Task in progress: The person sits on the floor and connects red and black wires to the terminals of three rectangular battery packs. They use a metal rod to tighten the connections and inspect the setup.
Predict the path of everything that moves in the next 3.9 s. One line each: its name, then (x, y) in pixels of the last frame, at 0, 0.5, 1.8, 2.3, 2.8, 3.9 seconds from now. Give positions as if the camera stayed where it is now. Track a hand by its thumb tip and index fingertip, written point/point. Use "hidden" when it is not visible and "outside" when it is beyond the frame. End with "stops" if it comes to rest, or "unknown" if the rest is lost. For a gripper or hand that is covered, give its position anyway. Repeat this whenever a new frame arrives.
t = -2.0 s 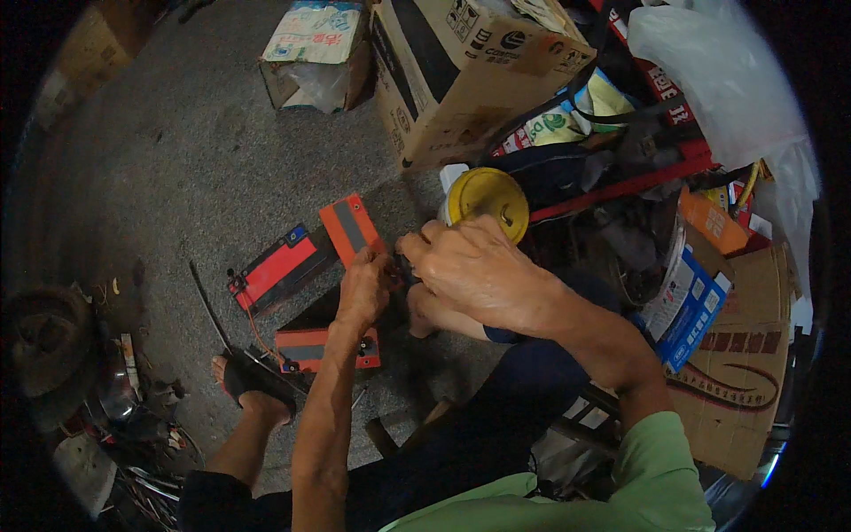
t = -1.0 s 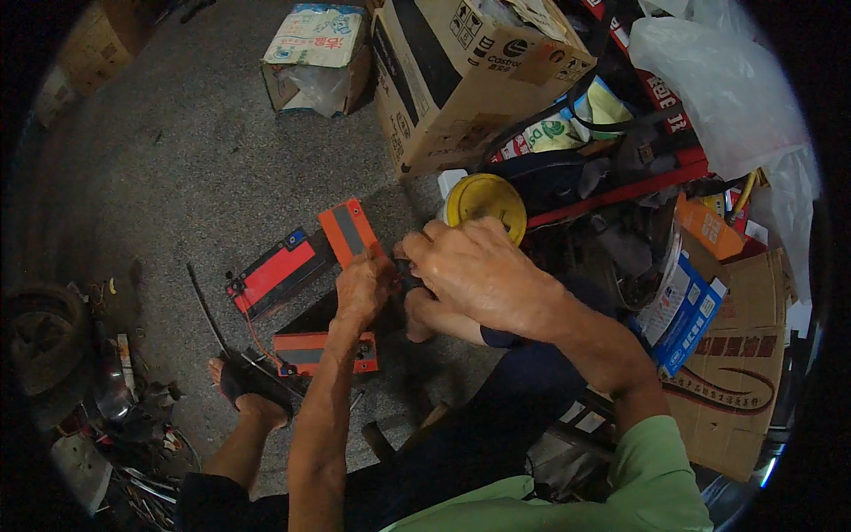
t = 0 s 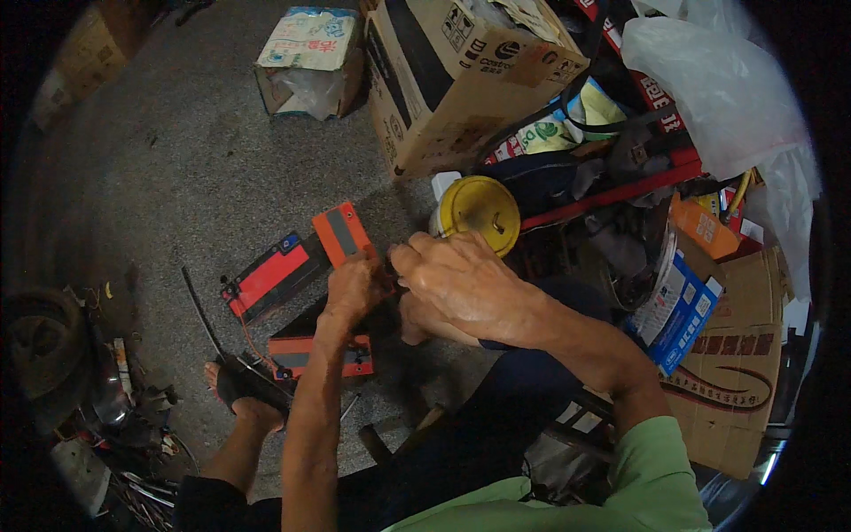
left hand: (382, 287)/(380, 277) (386, 285)/(381, 274) (381, 289)/(381, 277) (381, 289)/(383, 277) (366, 275)/(372, 261) (381, 289)/(381, 277)
right hand: (415, 309)/(410, 262) (416, 313)/(408, 265) (417, 292)/(411, 258) (422, 289)/(413, 256) (416, 302)/(418, 252) (415, 308)/(414, 263)

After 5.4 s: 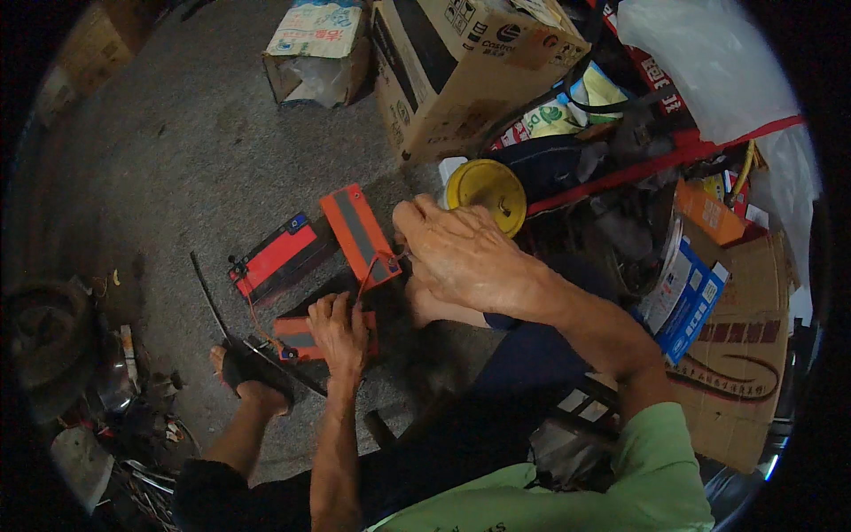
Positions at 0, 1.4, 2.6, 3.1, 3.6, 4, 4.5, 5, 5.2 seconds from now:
short red jumper wire: (370, 271) (363, 287) (386, 265) (390, 259) (382, 267) (376, 275) (368, 285) stops
left hand: (356, 309)/(346, 294) (368, 337)/(364, 325) (368, 278)/(364, 262) (383, 266)/(384, 253) (386, 269)/(389, 253) (384, 269)/(389, 254) (337, 336)/(328, 324) (369, 336)/(344, 322) (370, 338)/(343, 322)
right hand: (408, 255)/(413, 228) (404, 255)/(422, 236) (415, 260)/(423, 234) (420, 263)/(418, 235) (412, 265)/(426, 240) (401, 265)/(411, 244) (404, 245)/(419, 228) (400, 254)/(420, 231) (402, 253)/(422, 236)

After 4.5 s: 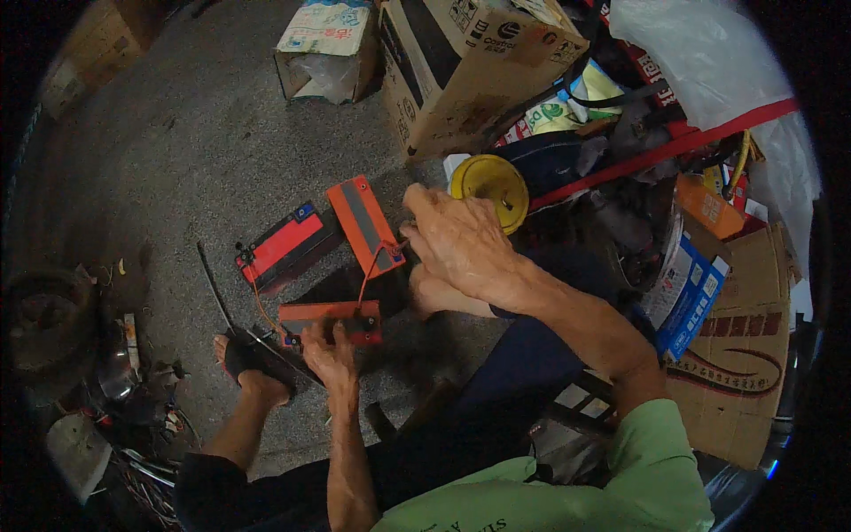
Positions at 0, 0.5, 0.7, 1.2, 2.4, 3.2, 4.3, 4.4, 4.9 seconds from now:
red-handled screwdriver: (406, 239) (406, 241) hidden hidden (416, 297) (374, 301) (388, 281) (391, 266) (408, 201)
orange battery with grey stripe: (366, 226) (366, 226) (366, 226) (366, 226) (366, 226) (366, 226) (366, 226) (366, 226) (379, 240)
short red jumper wire: (371, 266) (369, 271) (368, 272) (367, 272) (357, 277) (348, 283) (360, 276) (349, 290) (349, 262)
left hand: (340, 323)/(331, 311) (372, 325)/(347, 310) (372, 327)/(346, 310) (370, 331)/(364, 315) (362, 327)/(353, 319) (350, 327)/(343, 318) (371, 323)/(368, 322) stops
right hand: (407, 228)/(422, 211) (403, 236)/(422, 215) (405, 236)/(424, 219) (404, 231)/(425, 216) (408, 285)/(422, 280) (362, 307)/(364, 308) (375, 287)/(380, 281) (362, 248)/(373, 239) (327, 194)/(344, 191)

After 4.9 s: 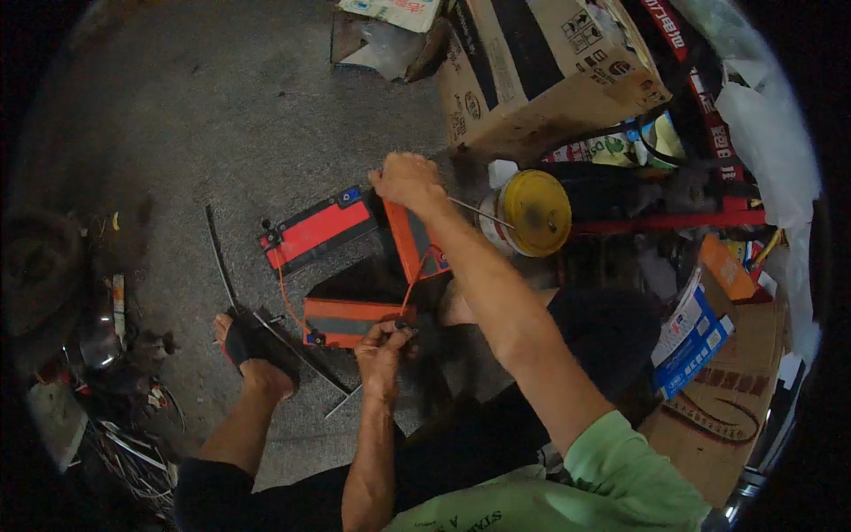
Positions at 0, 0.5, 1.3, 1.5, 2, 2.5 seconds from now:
red-handled screwdriver: (459, 203) (451, 207) (409, 266) (407, 321) (422, 326) (434, 327)
short red jumper wire: (418, 273) (413, 288) (399, 308) (424, 287) (421, 293) (422, 298)
left hand: (406, 333)/(404, 329) (400, 330)/(399, 330) (389, 336)/(387, 329) (392, 336)/(391, 330) (396, 348)/(395, 344) (406, 354)/(408, 346)
right hand: (374, 179)/(390, 179) (375, 194)/(389, 188) (401, 261)/(405, 256) (403, 317)/(405, 312) (406, 338)/(408, 334) (418, 349)/(416, 341)

